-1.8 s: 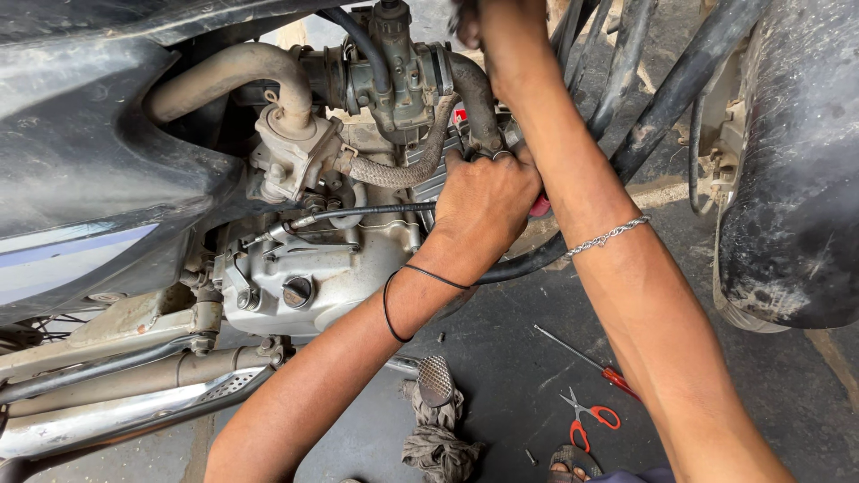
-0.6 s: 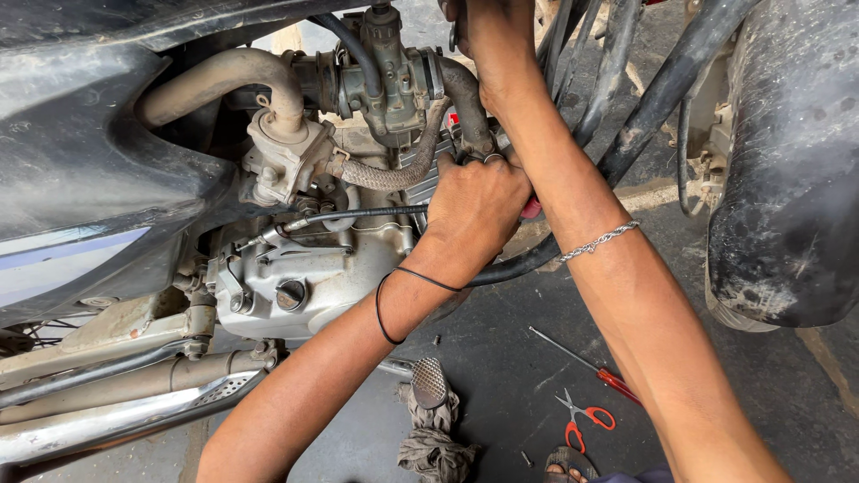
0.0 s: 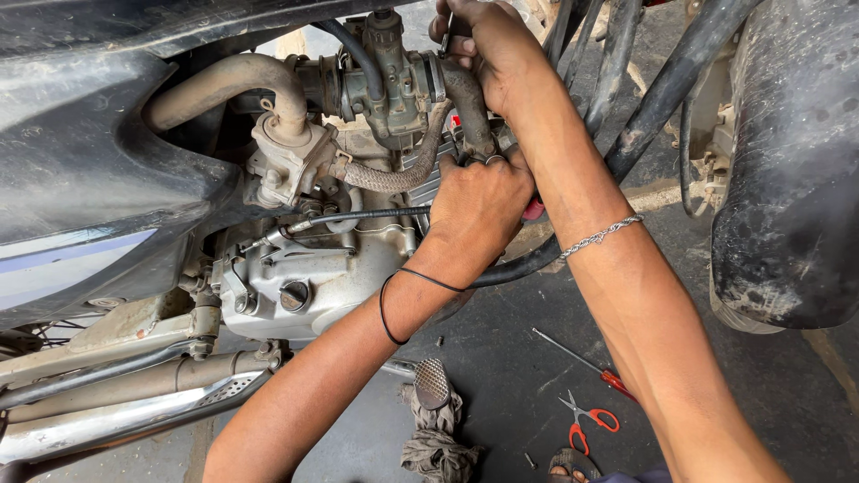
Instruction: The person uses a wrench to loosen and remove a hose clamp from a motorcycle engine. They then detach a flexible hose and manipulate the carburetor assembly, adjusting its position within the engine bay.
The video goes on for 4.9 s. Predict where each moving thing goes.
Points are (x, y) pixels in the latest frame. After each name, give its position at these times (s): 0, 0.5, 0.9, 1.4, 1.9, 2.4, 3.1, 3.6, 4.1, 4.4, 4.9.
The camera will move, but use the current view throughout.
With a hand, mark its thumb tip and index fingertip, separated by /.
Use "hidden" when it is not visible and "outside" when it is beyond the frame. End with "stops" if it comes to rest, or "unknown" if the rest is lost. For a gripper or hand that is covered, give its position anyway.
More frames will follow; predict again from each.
right hand: outside/(448, 9) outside outside (451, 2)/(451, 9) (440, 4)/(438, 12) (445, 12)/(441, 22) (434, 3)/(433, 14) outside (440, 4)/(436, 23) outside outside/(456, 9)

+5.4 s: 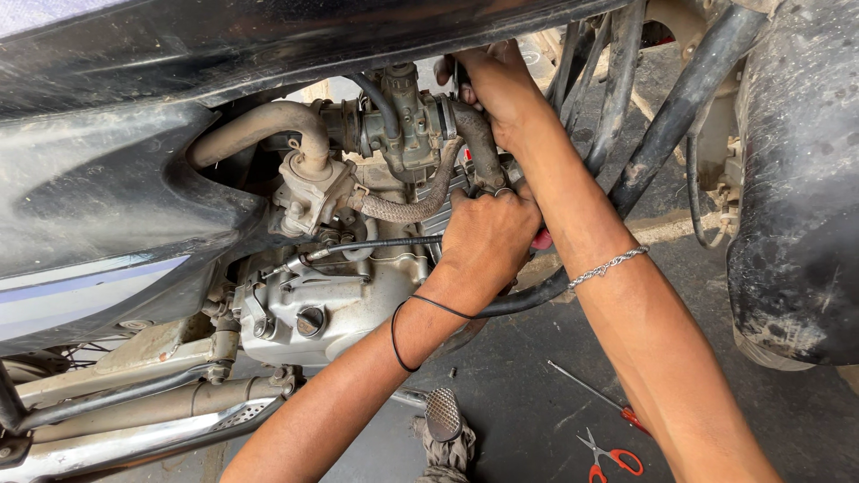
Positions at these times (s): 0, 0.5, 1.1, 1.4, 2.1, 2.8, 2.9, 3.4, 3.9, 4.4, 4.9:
silver open-ended wrench: (459, 78) (515, 48) (481, 61) (482, 57) (465, 64) (474, 65) (470, 65) (483, 65) (491, 88) (500, 111) (502, 117)
right hand: (452, 46)/(444, 54) (486, 58)/(476, 74) (454, 82)/(461, 97) (459, 83)/(460, 87) (461, 72)/(460, 88) (453, 82)/(459, 94) (455, 80)/(456, 92) (456, 80)/(467, 97) (458, 75)/(476, 89) (461, 71)/(461, 81) (463, 73)/(467, 81)

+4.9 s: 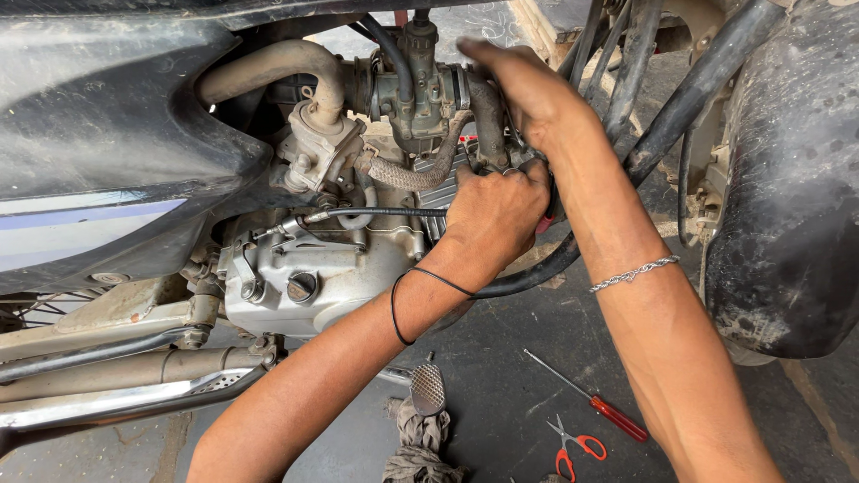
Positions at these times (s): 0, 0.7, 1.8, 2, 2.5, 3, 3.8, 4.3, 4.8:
silver open-ended wrench: (505, 101) (492, 50) (496, 51) (492, 46) (494, 48) (509, 98) (533, 420) (507, 395) (552, 394)
small metal bolt: hidden hidden hidden hidden hidden (473, 64) (476, 255) (479, 432) (479, 432)
left hand: (524, 211)/(521, 187) (524, 208)/(522, 186) (524, 210)/(524, 188) (523, 207)/(524, 188) (523, 207)/(523, 189) (524, 208)/(524, 187) (525, 197)/(527, 181) (523, 199)/(527, 178) (526, 231)/(511, 187)
right hand: (471, 51)/(473, 61) (468, 52)/(468, 71) (463, 55)/(473, 72) (472, 53)/(472, 60) (475, 60)/(469, 73) (485, 55)/(481, 72) (549, 452)/(551, 453) (514, 402)/(510, 395) (581, 193)/(567, 200)

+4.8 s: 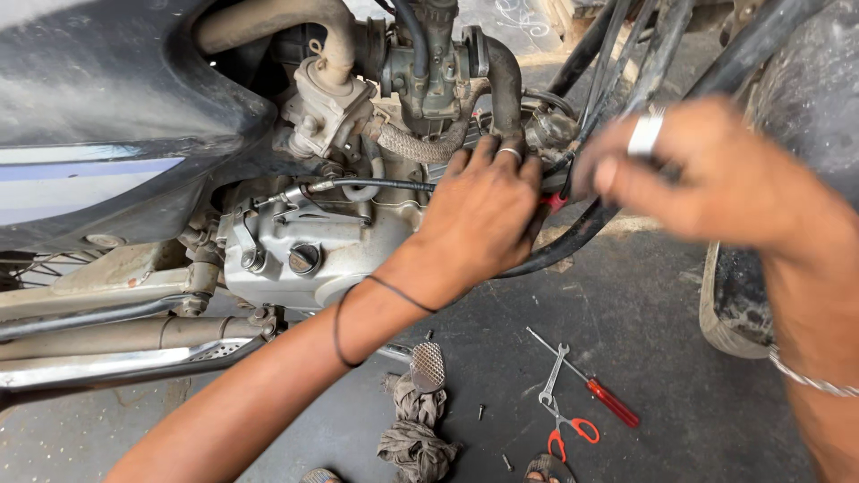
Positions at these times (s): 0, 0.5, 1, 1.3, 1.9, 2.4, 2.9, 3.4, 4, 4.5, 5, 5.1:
black flange gasket: (472, 54) (472, 54) (472, 54) (472, 54) hidden hidden (542, 358) (523, 369) (503, 381) (507, 388) stops
left hand: (536, 210)/(523, 164) (401, 173)/(411, 151) (391, 185)/(369, 149) (448, 223)/(451, 180) (493, 46)/(480, 48) (493, 45)/(474, 66) (458, 244)/(441, 253) (388, 196)/(372, 180) (438, 203)/(371, 149) (459, 166)/(381, 197) (453, 184)/(418, 139) (459, 186)/(434, 120)
right hand: (597, 172)/(581, 179) (474, 90)/(470, 17) (480, 79)/(466, 22) (482, 86)/(474, 16) (506, 108)/(472, 24) (494, 93)/(480, 25) (560, 390)/(549, 365) (503, 425)/(503, 398) (506, 391)/(516, 377) (489, 61)/(495, 13) (438, 49)/(436, 4) (436, 40)/(431, 5)

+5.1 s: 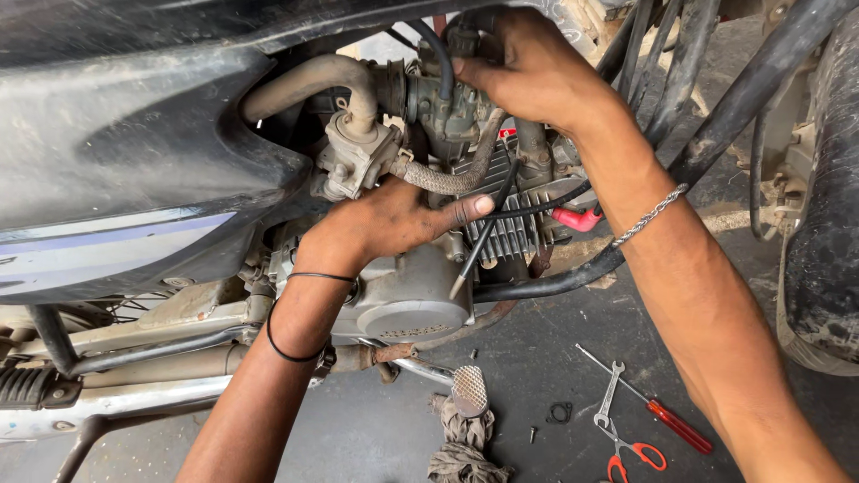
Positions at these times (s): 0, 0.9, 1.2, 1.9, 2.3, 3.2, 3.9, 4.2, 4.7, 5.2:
grey metal carburetor: (452, 98) (452, 87) (453, 83) (448, 81) (450, 86) (444, 77) (449, 74) (455, 72) (452, 74) (450, 86)
left hand: (488, 211)/(462, 146) (486, 211)/(440, 137) (487, 204)/(438, 150) (491, 200)/(464, 153) (489, 202)/(451, 155) (493, 200)/(443, 141) (493, 200)/(460, 148) (492, 199)/(468, 156) (492, 205)/(462, 136) (491, 209)/(458, 159)
right hand: (458, 72)/(451, 39) (451, 140)/(468, 30) (444, 139)/(468, 26) (453, 145)/(452, 40) (454, 143)/(480, 74) (446, 149)/(500, 36) (438, 126)/(478, 42) (449, 128)/(445, 43) (449, 123)/(476, 71) (418, 123)/(454, 83)

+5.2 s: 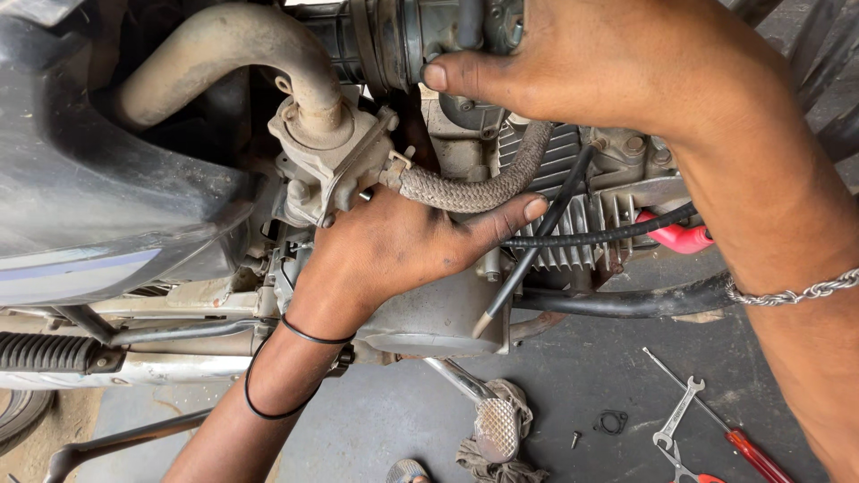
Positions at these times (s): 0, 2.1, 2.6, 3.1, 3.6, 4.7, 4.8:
grey metal carburetor: (472, 38) (509, 62) (495, 54) (480, 46) (480, 39) hidden hidden
left hand: (540, 223)/(500, 137) (558, 198)/(524, 101) (540, 197)/(466, 139) (483, 267)/(484, 260) (501, 228)/(421, 201) (543, 196)/(525, 130) (549, 198)/(531, 126)
right hand: (443, 84)/(505, 13) (501, 43)/outside unknown

